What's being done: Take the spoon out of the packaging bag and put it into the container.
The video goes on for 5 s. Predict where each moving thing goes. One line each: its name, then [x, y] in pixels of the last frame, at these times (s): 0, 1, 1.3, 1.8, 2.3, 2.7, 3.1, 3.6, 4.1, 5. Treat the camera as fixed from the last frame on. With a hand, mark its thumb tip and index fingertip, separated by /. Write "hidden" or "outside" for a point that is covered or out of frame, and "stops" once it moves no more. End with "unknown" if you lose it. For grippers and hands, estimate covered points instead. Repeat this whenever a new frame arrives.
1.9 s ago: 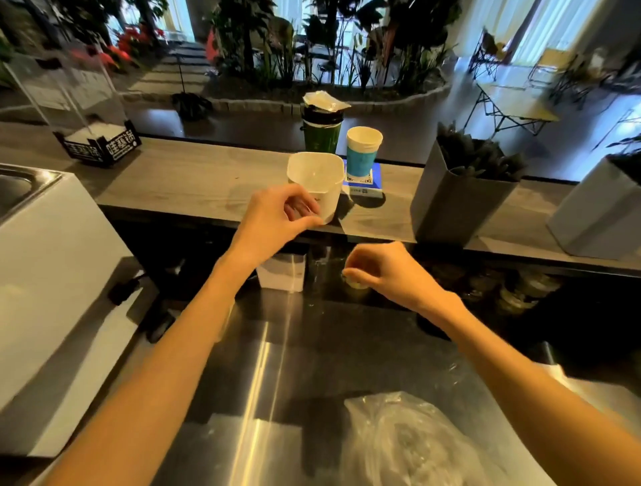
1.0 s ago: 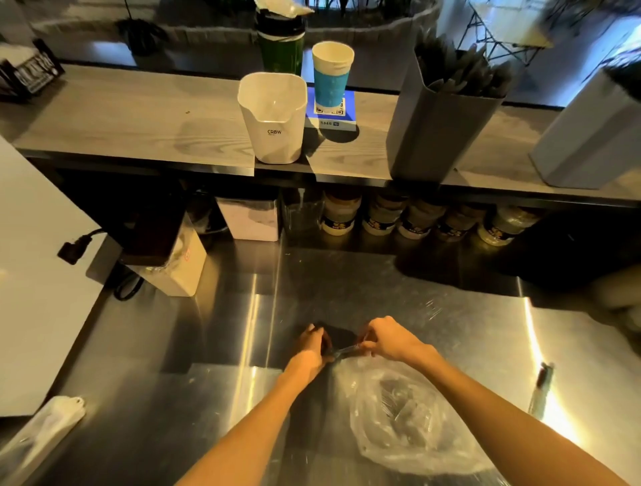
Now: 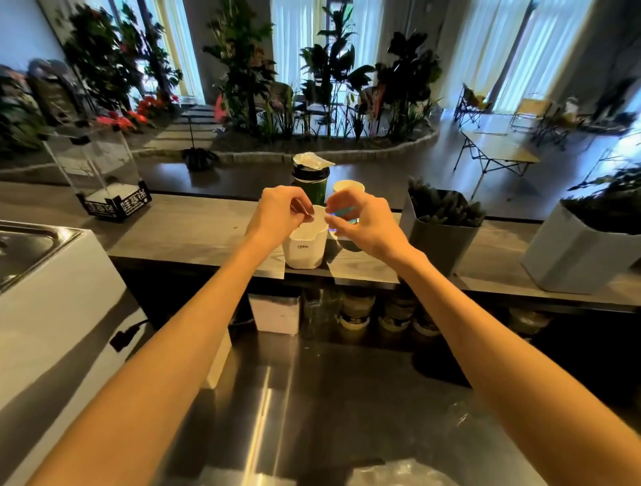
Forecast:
clear plastic bag: [401, 475] outside outside outside outside outside outside outside outside outside
small bunch of clear plastic spoons: hidden hidden hidden hidden outside hidden hidden hidden [473, 463] [471, 451]
left hand: [304, 218]/[309, 213] outside outside/[388, 484] outside/[395, 476] outside/[406, 474] outside/[421, 479] outside [404, 458]/[415, 482] [480, 468]/[491, 466] [433, 424]/[465, 447]
right hand: [328, 219]/[330, 204] outside outside outside outside outside outside outside outside [545, 481]/[520, 450]

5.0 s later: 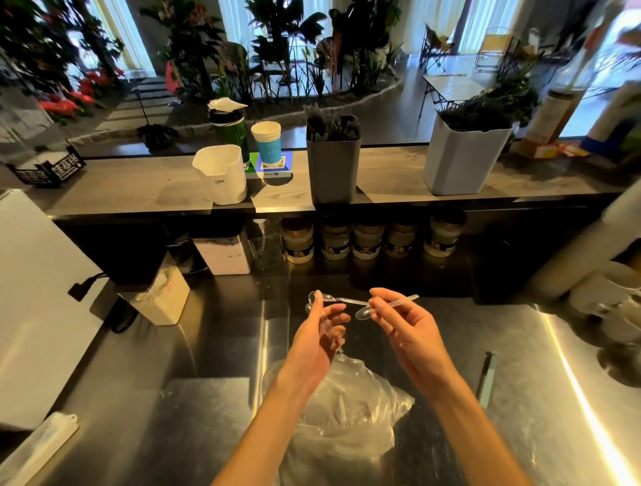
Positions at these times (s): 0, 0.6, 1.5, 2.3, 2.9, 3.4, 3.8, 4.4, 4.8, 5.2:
clear plastic bag: [343, 409] [343, 409] [343, 409] [343, 409] [343, 409] [343, 409] [343, 409] [357, 412] [371, 409] [381, 408]
small bunch of clear plastic spoons: [343, 306] [312, 309] [293, 295] [248, 228] [212, 145] hidden hidden hidden hidden hidden
left hand: [321, 296]/[349, 311] [304, 293]/[322, 310] [304, 295]/[313, 309] [260, 240]/[264, 229] [222, 153]/[214, 144] [203, 164]/[207, 154] [242, 224]/[238, 216] [334, 417]/[352, 406] [354, 424]/[355, 406] [349, 419]/[344, 410]
right hand: [379, 307]/[370, 294] [377, 295]/[353, 301] [310, 294]/[310, 275] [251, 213]/[249, 207] [216, 137]/[214, 135] [229, 157]/[225, 143] [269, 241]/[269, 233] [373, 432]/[363, 391] [401, 432]/[383, 390] [407, 419]/[396, 391]

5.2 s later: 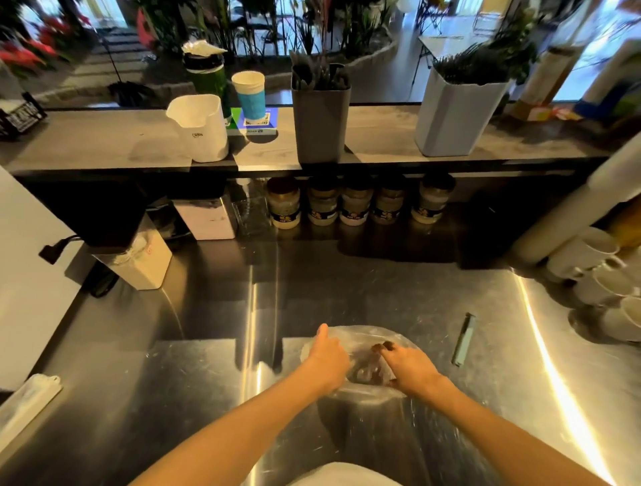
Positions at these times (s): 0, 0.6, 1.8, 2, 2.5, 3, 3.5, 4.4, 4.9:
bunch of clear plastic spoons: hidden hidden hidden hidden [380, 356] [378, 330] [376, 310] [367, 300] [344, 298]
left hand: [333, 374]/[329, 366] [349, 365]/[337, 347] [366, 383]/[363, 381] [364, 385]/[369, 381] [355, 376]/[358, 375] [381, 354]/[376, 336] [375, 322]/[383, 326] [344, 305]/[349, 305] [323, 275]/[330, 291]
right hand: [389, 374]/[379, 349] [395, 357]/[395, 352] [398, 359]/[393, 358] [394, 365]/[392, 363] [386, 361]/[379, 355] [372, 332]/[375, 329] [378, 300]/[374, 301] [369, 290]/[365, 295] [347, 287]/[340, 294]

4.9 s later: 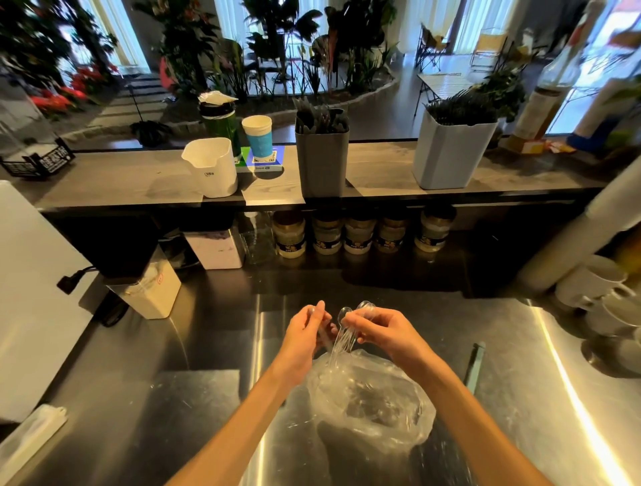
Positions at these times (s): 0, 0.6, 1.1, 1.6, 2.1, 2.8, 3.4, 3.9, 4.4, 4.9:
bunch of clear plastic spoons: [346, 329] [346, 326] [338, 328] [336, 329] [316, 321] [274, 281] [232, 165] [210, 115] [205, 146] [208, 150]
left hand: [325, 306]/[332, 322] [333, 320]/[339, 329] [338, 317]/[347, 323] [332, 315]/[342, 320] [301, 307]/[316, 318] [286, 262]/[293, 274] [246, 184]/[236, 161] [216, 134]/[218, 115] [197, 148]/[196, 136] [198, 146]/[202, 140]
right hand: [348, 318]/[341, 325] [351, 317]/[352, 307] [337, 331]/[340, 315] [336, 331]/[339, 304] [361, 301]/[365, 290] [298, 278]/[301, 270] [209, 169]/[212, 159] [197, 116]/[195, 108] [199, 150]/[202, 141] [206, 150]/[210, 141]

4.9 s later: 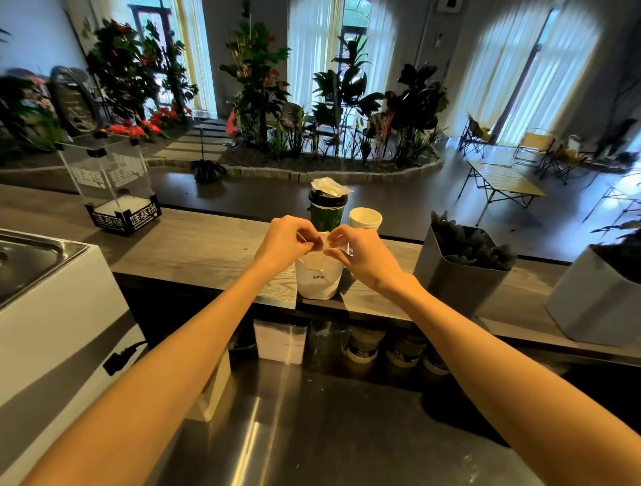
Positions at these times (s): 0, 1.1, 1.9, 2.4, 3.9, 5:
left hand: [314, 244]/[321, 238] outside outside outside outside outside
right hand: [325, 253]/[329, 240] outside outside outside outside outside

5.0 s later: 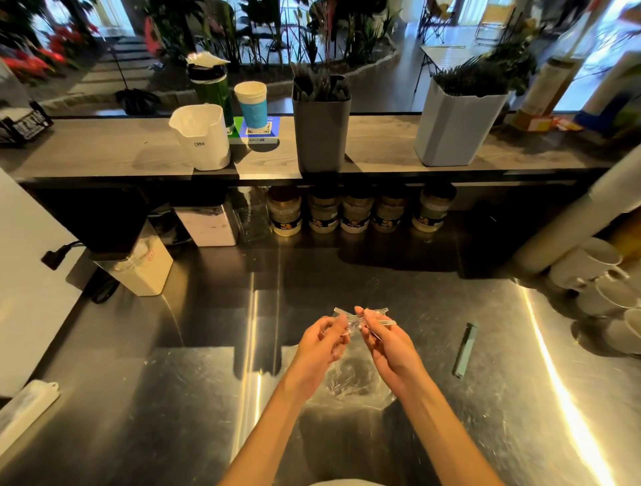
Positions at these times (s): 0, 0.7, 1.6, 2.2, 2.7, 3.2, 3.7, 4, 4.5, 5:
bunch of clear plastic spoons: [358, 320] [340, 320] [337, 309] [329, 314] [334, 310] [326, 298] [298, 293] [264, 256] [221, 141] [192, 83]
left hand: [345, 318]/[351, 330] [326, 317]/[336, 322] [330, 301]/[343, 305] [321, 307]/[334, 317] [333, 307]/[349, 313] [326, 295]/[337, 300] [309, 291]/[316, 289] [285, 268]/[289, 260] [232, 162]/[233, 139] [204, 103]/[197, 93]
right hand: [365, 316]/[357, 312] [364, 320]/[359, 317] [349, 307]/[348, 301] [342, 307]/[335, 305] [335, 295]/[328, 278] [324, 278]/[323, 268] [295, 256]/[290, 270] [253, 233]/[257, 237] [205, 121]/[213, 124] [183, 62]/[196, 68]

